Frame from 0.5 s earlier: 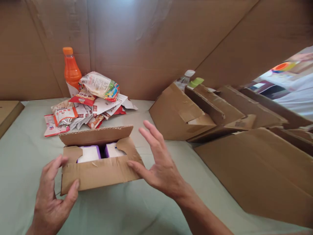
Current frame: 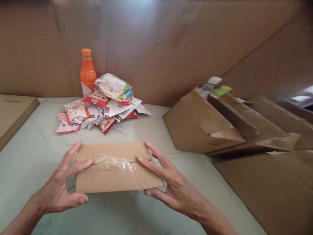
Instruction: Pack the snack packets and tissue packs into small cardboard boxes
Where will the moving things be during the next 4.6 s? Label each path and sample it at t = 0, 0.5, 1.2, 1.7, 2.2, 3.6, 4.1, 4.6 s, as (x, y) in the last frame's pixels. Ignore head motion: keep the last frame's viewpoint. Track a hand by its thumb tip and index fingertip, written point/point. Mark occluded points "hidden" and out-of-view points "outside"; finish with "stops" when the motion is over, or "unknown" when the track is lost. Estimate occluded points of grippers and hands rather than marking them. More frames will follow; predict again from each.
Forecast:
small taped cardboard box: (116, 168) (75, 180) outside (8, 100) (22, 91) stops
small taped cardboard box: (201, 124) (201, 124) (201, 124) (201, 124) (187, 127) hidden hidden (125, 170)
large clear snack bag: (114, 88) (114, 88) (114, 88) (114, 88) (114, 88) (115, 84) (140, 36) (137, 172)
left hand: (89, 191)/(94, 162) (38, 218)/(36, 186) (1, 111)/outside unknown
right hand: (145, 190)/(138, 159) (103, 183)/(90, 163) (49, 165)/(42, 160) (86, 148)/(85, 142) (207, 135)/(204, 139) (126, 104)/(129, 90) (165, 58)/(153, 61) (170, 168)/(174, 182)

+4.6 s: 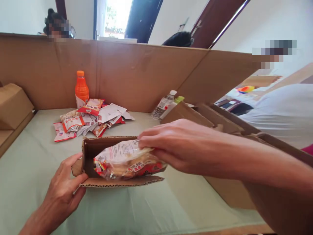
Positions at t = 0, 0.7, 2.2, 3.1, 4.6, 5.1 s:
small taped cardboard box: (120, 163) (105, 162) (112, 161) (104, 162) hidden hidden
large clear snack bag: (128, 160) (103, 159) (116, 160) hidden hidden hidden
left hand: (78, 179)/(87, 178) (77, 175)/(86, 173) (86, 175)/(82, 152) (87, 166)/(95, 156) unknown
right hand: (147, 150)/(150, 158) (126, 154)/(123, 158) (151, 156)/(143, 141) (132, 170)/(123, 150) (48, 173)/(43, 166) (154, 128)/(152, 121)

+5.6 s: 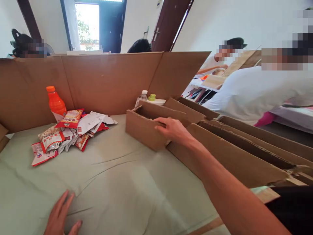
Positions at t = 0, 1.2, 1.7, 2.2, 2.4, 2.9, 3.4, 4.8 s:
small cardboard box with torn flaps: hidden (84, 209) (87, 198) (89, 189) (90, 186) (95, 187) (103, 192) (108, 189)
red-edged snack packet: (70, 119) (70, 119) (69, 124) (82, 112) (99, 108) (88, 184) (86, 196) (98, 195)
white packet with brown squares: (89, 123) (89, 123) (89, 123) (89, 123) (89, 123) (89, 123) (89, 123) (106, 112)
left hand: (73, 215)/(73, 194) (42, 228)/(58, 221) unknown

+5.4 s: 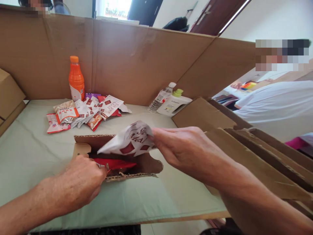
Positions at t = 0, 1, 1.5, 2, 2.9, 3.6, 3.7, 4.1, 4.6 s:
small cardboard box with torn flaps: (117, 159) (116, 159) (114, 157) (114, 158) (112, 157) (109, 160) (107, 162) (105, 159) (106, 159)
white packet with brown squares: (128, 140) (108, 155) stops
white packet with brown squares: (111, 106) (111, 106) (112, 99) (156, 97) (101, 154) (95, 155) (97, 156) (107, 153) (107, 153)
left hand: (93, 180)/(95, 183) (94, 182)/(94, 180) (93, 183)/(94, 181) (92, 180)/(92, 179) (92, 181)/(91, 179) (87, 181)/(89, 171) (85, 179)/(90, 165) (74, 176)/(69, 150) (76, 171)/(76, 157)
right hand: (152, 139)/(146, 147) (121, 113)/(113, 112) (121, 95)/(120, 99) (168, 109)/(151, 109) (116, 160)/(106, 155) (106, 160)/(97, 158) (109, 161)/(99, 157) (145, 158)/(135, 158) (143, 180)/(133, 159)

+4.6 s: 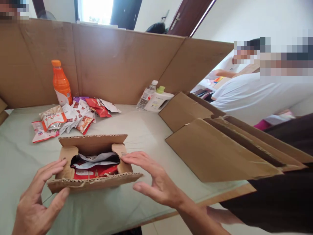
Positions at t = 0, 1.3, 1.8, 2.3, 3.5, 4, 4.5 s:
small cardboard box with torn flaps: (94, 164) (101, 169) outside (9, 121) (8, 113) stops
open cardboard box with notched flaps: (215, 150) (215, 150) (215, 150) (215, 150) (215, 150) (223, 139) (131, 153)
pink and white snack packet: (43, 133) (43, 133) (43, 133) (43, 133) hidden (71, 134) (71, 134)
left hand: (62, 183)/(62, 167) (64, 209)/(68, 179) outside (7, 123)/outside unknown
right hand: (133, 182)/(122, 160) (121, 176)/(111, 161) (28, 160)/(17, 144) (39, 174)/(36, 171) (97, 168)/(93, 165) (223, 136)/(229, 123) (155, 169)/(152, 179)

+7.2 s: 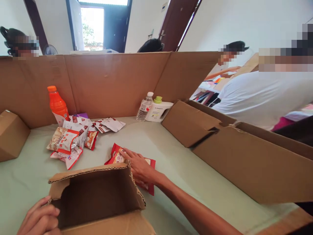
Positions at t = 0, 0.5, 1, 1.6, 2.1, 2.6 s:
open cardboard box with notched flaps: hidden hidden (103, 208) (103, 206) (108, 200) (103, 194)
red-edged snack packet: (131, 167) (136, 168) (121, 172) (90, 208) (107, 205) (107, 205)
orange and white snack packet: (67, 140) (67, 140) (67, 140) (67, 140) (67, 140) (69, 152)
right hand: (122, 166)/(119, 153) (131, 167)/(131, 166) (111, 191)/(115, 182) (97, 214)/(99, 214) (79, 134)/(79, 139) (68, 144)/(71, 141)

